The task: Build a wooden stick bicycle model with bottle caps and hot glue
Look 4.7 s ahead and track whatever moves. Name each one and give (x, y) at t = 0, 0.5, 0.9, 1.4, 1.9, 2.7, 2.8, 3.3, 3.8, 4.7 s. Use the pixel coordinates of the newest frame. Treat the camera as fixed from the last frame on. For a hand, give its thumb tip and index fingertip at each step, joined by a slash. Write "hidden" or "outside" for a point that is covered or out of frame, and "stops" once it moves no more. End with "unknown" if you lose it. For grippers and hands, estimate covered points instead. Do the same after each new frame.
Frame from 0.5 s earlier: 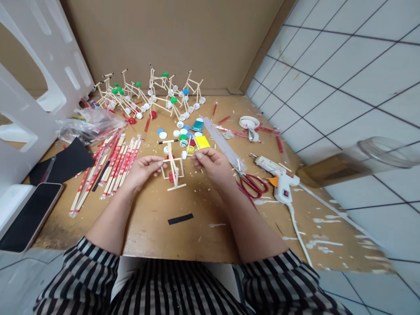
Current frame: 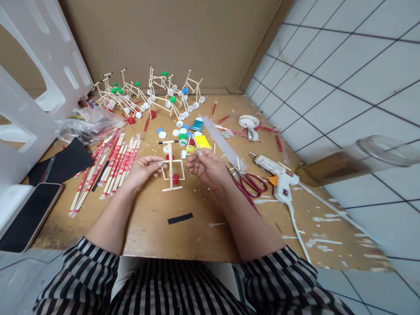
wooden stick bicycle frame with red cap: (172, 167) (171, 166) (171, 165) (169, 165) (168, 162) (164, 155) stops
stick axle assembly with two white cap wheels: (189, 155) (189, 155) (189, 155) (189, 155) (191, 156) (192, 184) (193, 186) (189, 186) (192, 185) (194, 186)
left hand: (167, 163)/(165, 161) (165, 162)/(163, 160) (165, 162)/(162, 160) (163, 161)/(160, 158) (162, 158)/(158, 156) (155, 152)/(152, 150) stops
right hand: (191, 147)/(196, 155) (208, 140)/(212, 150) (218, 143)/(217, 146) (198, 152)/(195, 151) (197, 156)/(191, 155) (201, 182)/(193, 184) (204, 184)/(192, 185) (184, 178)/(187, 180) stops

